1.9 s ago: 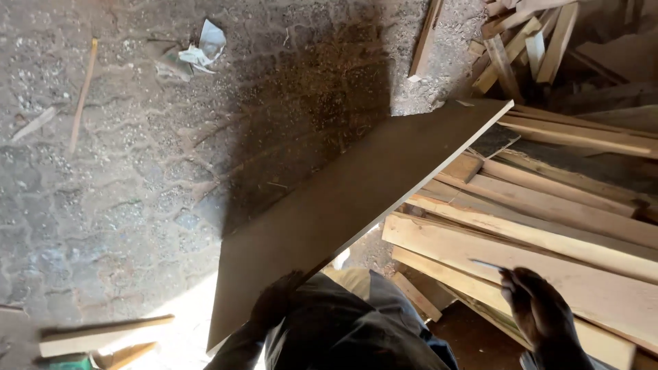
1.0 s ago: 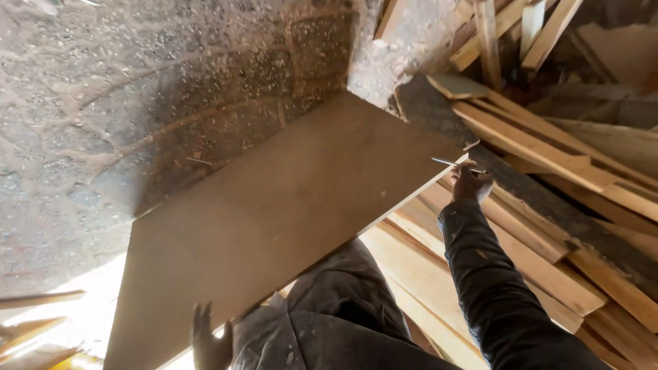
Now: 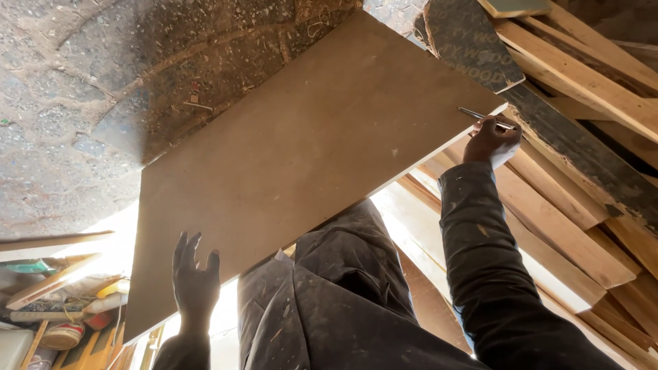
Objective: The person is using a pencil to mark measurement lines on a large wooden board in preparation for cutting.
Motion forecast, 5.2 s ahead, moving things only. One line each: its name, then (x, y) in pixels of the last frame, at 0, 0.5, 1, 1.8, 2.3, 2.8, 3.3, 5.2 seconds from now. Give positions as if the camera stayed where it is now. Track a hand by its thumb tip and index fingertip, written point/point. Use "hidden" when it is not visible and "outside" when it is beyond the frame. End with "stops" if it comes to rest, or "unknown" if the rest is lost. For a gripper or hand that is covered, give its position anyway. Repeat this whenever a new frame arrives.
large brown wooden board: (303, 159) (308, 157) (312, 156) (320, 158) (325, 159) (328, 158) (329, 157) (251, 186)
thin pencil: (481, 117) (486, 117) (491, 115) (500, 109) (503, 111) (506, 110) (510, 109) (204, 250)
left hand: (212, 253)/(200, 235) (216, 255)/(203, 238) (217, 258)/(204, 241) (228, 256)/(216, 238) (233, 256)/(220, 238) (235, 257)/(221, 239) (236, 253)/(224, 235) (197, 262)/(202, 259)
right hand: (490, 126)/(489, 119) (497, 125)/(494, 119) (502, 124)/(502, 117) (516, 119)/(513, 114) (520, 119)/(514, 114) (532, 118)/(514, 114) (518, 118)/(522, 109) unknown

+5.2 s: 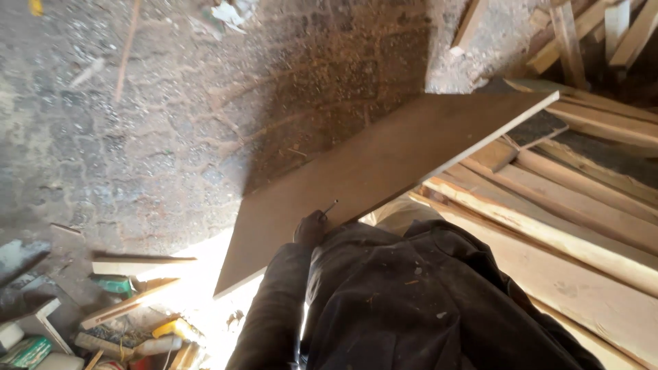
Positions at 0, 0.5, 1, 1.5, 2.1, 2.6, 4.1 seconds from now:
large brown wooden board: (365, 170) (371, 166) (373, 174) (379, 181) (404, 187) stops
thin pencil: (329, 209) (311, 206) (313, 213) (308, 213) (355, 181) (441, 186) (424, 176)
black smartphone: hidden hidden hidden hidden (597, 183) (492, 150) (488, 196)
left hand: (323, 216)/(324, 219) (306, 216)/(310, 217) (312, 222)/(316, 224) (309, 227)/(313, 227) (355, 191)/(361, 189) (461, 199)/(452, 213) (443, 186)/(452, 199)

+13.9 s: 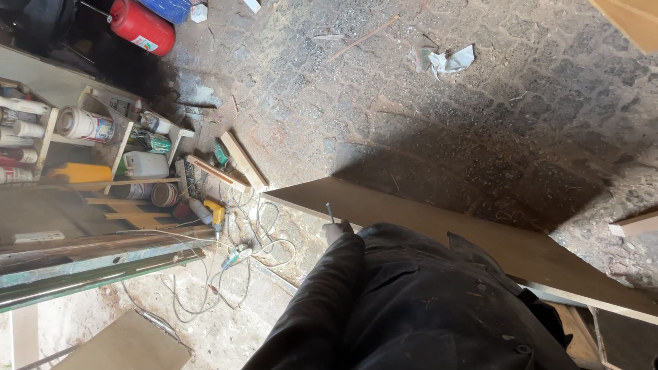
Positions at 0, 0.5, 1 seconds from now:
large brown wooden board: (452, 231) (448, 223) (422, 193)
thin pencil: (331, 214) (332, 196) (336, 168)
left hand: (347, 219)/(343, 228) (345, 199)/(345, 205) (348, 176)/(347, 181)

